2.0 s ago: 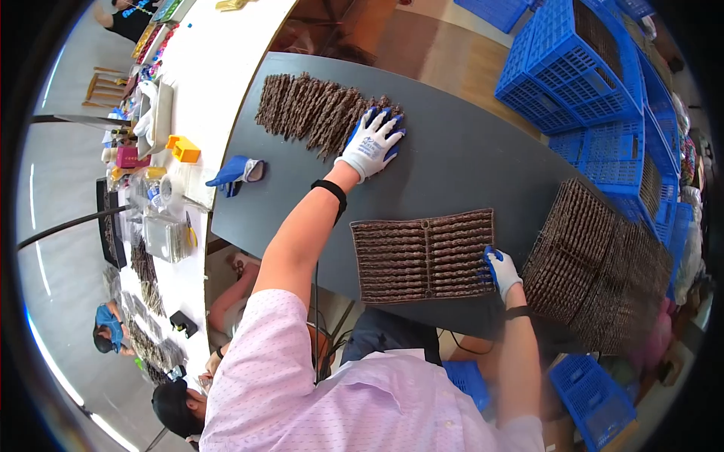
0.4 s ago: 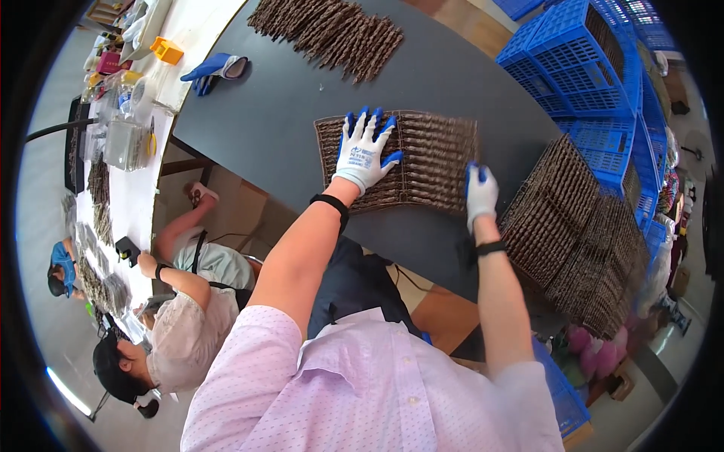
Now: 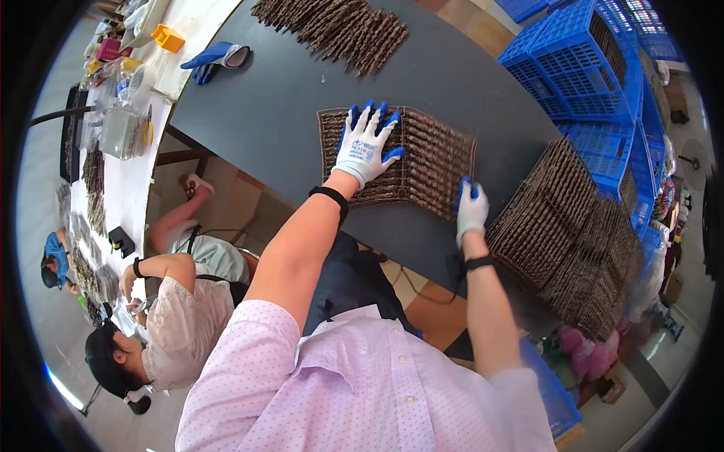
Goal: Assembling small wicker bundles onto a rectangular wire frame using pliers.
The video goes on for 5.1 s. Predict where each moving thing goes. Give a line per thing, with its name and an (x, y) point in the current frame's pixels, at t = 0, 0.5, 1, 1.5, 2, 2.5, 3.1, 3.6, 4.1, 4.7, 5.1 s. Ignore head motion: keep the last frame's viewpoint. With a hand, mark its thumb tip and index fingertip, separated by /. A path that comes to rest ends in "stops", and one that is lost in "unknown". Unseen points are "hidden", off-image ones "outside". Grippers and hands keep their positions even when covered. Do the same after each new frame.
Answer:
large bunch of wicker sticks: (437, 165) (440, 156) (440, 152) (439, 147) (439, 148) (442, 147) (441, 143) (509, 149) (427, 66) (405, 60) (405, 60)
right hand: (467, 176)/(467, 189) (439, 180)/(464, 136) (435, 182)/(428, 125) (435, 173)/(432, 131) (434, 167)/(431, 136) (433, 171)/(432, 134) (433, 158)/(432, 128) (515, 134)/(526, 120) (419, 42)/(427, 44) (431, 125)/(432, 90) (438, 130)/(426, 105)

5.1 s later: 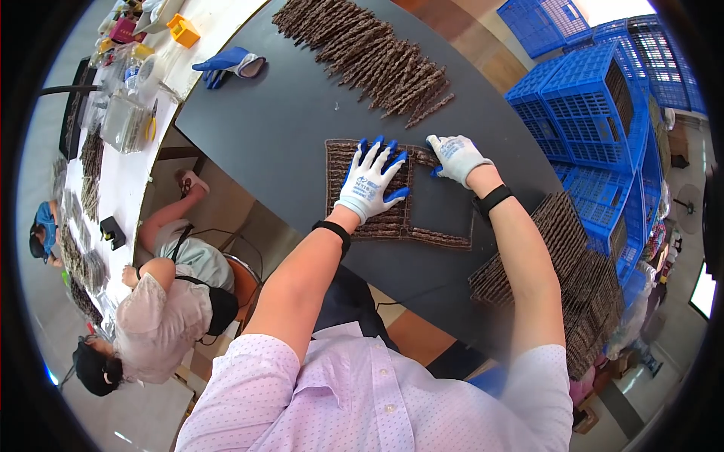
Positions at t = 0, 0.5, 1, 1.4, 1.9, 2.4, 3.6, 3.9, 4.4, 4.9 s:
small bunch of wicker sticks: (437, 159) (444, 157) (452, 158) (516, 153) (521, 181) (441, 108) hidden hidden hidden hidden
twisted wicker stick: (439, 238) (439, 238) (439, 238) (439, 238) (439, 238) (439, 238) (442, 229) (438, 241) (440, 229) (468, 204)
right hand: (441, 169)/(433, 142) (436, 168)/(434, 141) (439, 160)/(434, 142) (527, 133)/(524, 126) (544, 168)/(540, 167) (458, 96)/(458, 100) (423, 226)/(421, 212) (420, 236)/(422, 220) (415, 234)/(421, 232) (456, 198)/(460, 189)

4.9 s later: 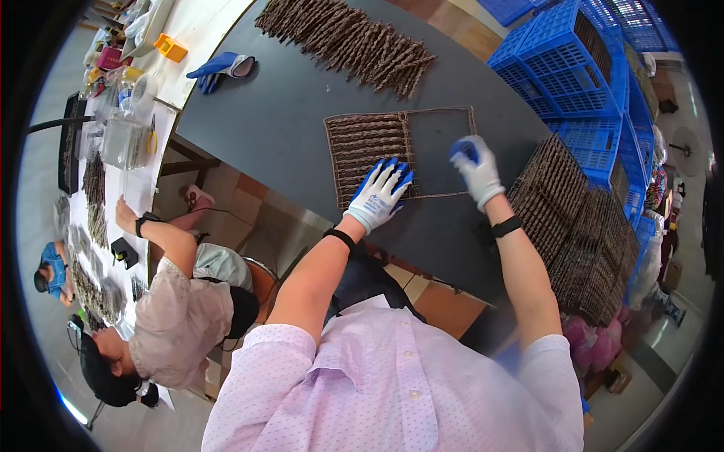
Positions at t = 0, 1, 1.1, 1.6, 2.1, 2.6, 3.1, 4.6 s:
rectangular wire frame: (407, 155) (415, 167) (412, 167) (425, 161) (425, 187) (432, 186) (393, 184) (408, 167)
twisted wicker stick: (466, 153) (438, 90) stops
large bunch of wicker sticks: (369, 155) (376, 161) (373, 161) (405, 115) (430, 149) (460, 165) (429, 187) (447, 163)
left hand: (402, 204)/(411, 175) (401, 213)/(413, 189) (393, 216)/(406, 192) (377, 173)/(355, 145) (395, 176)/(370, 151) (423, 189)/(412, 159) (406, 180)/(399, 149) (431, 191)/(421, 156)
right hand: (454, 156)/(457, 147) (440, 135)/(442, 119) (444, 136)/(446, 128) (462, 167)/(462, 161) (457, 214)/(455, 209) (436, 226)/(433, 222) (449, 197)/(461, 190) (481, 165)/(481, 164)

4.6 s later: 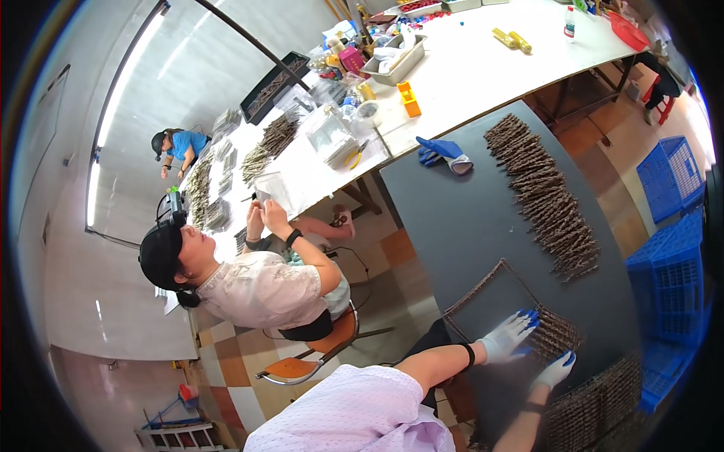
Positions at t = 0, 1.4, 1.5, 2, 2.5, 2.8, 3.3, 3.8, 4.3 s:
large bunch of wicker sticks: (550, 337) (537, 341) (534, 341) (540, 338) (538, 336) (539, 335) (540, 336) (596, 355) (590, 292)
left hand: (525, 351)/(537, 321) (520, 331)/(531, 310) (518, 331)/(529, 310) (517, 329)/(525, 306) (516, 329)/(527, 308) (516, 331)/(526, 308) (519, 329)/(526, 304) (518, 328)/(527, 306) (518, 332)/(527, 310)
right hand: (570, 351)/(571, 351) (513, 364)/(542, 321) (515, 359)/(542, 319) (518, 354)/(544, 320) (520, 347)/(540, 325) (528, 340)/(544, 319) (528, 347)/(547, 324) (604, 347)/(614, 334) (591, 268)/(595, 280)

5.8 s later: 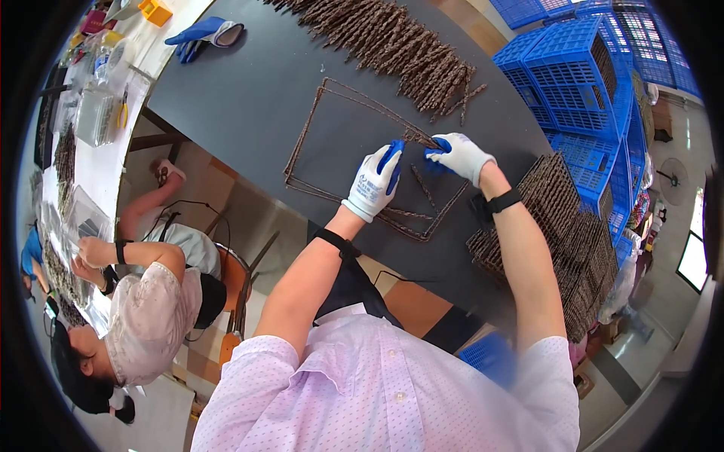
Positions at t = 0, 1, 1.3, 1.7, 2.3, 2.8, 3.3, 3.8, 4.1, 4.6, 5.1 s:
rectangular wire frame: (382, 164) (386, 163) (387, 158) (397, 156) (392, 146) (365, 117) (310, 110) (266, 131) stops
small bunch of wicker sticks: (407, 216) (407, 216) (407, 216) (409, 221) (407, 206) (418, 181) (497, 193) (431, 213) (437, 226) (439, 230) (422, 205)
left hand: (394, 171)/(399, 149) (399, 167)/(404, 144) (398, 165)/(399, 139) (407, 170)/(402, 135) (402, 153)/(389, 117) (390, 109)/(388, 93) (317, 96)/(312, 83) (269, 113)/(265, 97) (275, 114)/(272, 98) (278, 118)/(277, 102) (276, 120)/(273, 104)
right hand: (428, 157)/(428, 151) (428, 155)/(440, 140) (419, 190)/(426, 165) (390, 224)/(401, 201) (393, 211)/(393, 202) (404, 189)/(406, 170) (487, 182)/(483, 180) (417, 204)/(434, 207) (432, 202)/(431, 209) (430, 222)/(431, 225) (408, 213)/(437, 195)

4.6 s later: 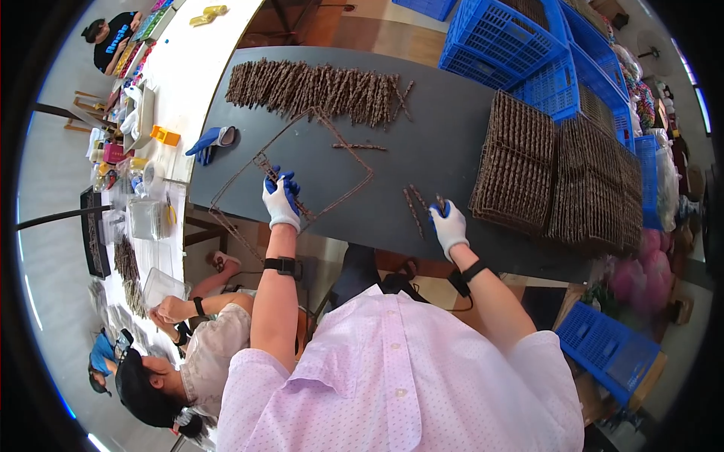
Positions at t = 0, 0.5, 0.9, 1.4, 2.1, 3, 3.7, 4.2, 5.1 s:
rectangular wire frame: (284, 185) (285, 188) (286, 204) (286, 212) (283, 205) (471, 223) (509, 272) stops
small bunch of wicker sticks: (441, 210) (422, 198) (441, 164) (400, 102) (402, 103) hidden hidden hidden hidden
twisted wicker stick: (360, 147) (360, 147) (360, 147) (360, 147) (396, 118) hidden hidden hidden (419, 100)
left hand: (283, 176)/(279, 167) (283, 179)/(277, 169) (280, 189)/(275, 179) (281, 190)/(276, 179) (281, 186)/(277, 174) (508, 265)/(534, 237) (509, 242)/(531, 224) (511, 199)/(528, 182) (463, 176)/(450, 154)
right hand: (433, 208)/(437, 211) (415, 210)/(432, 185) (436, 156)/(448, 150) (396, 90)/(412, 92) (394, 123)/(404, 124) (535, 318)/(539, 310) (508, 323)/(504, 325) (477, 283)/(478, 287) (508, 211)/(522, 205)

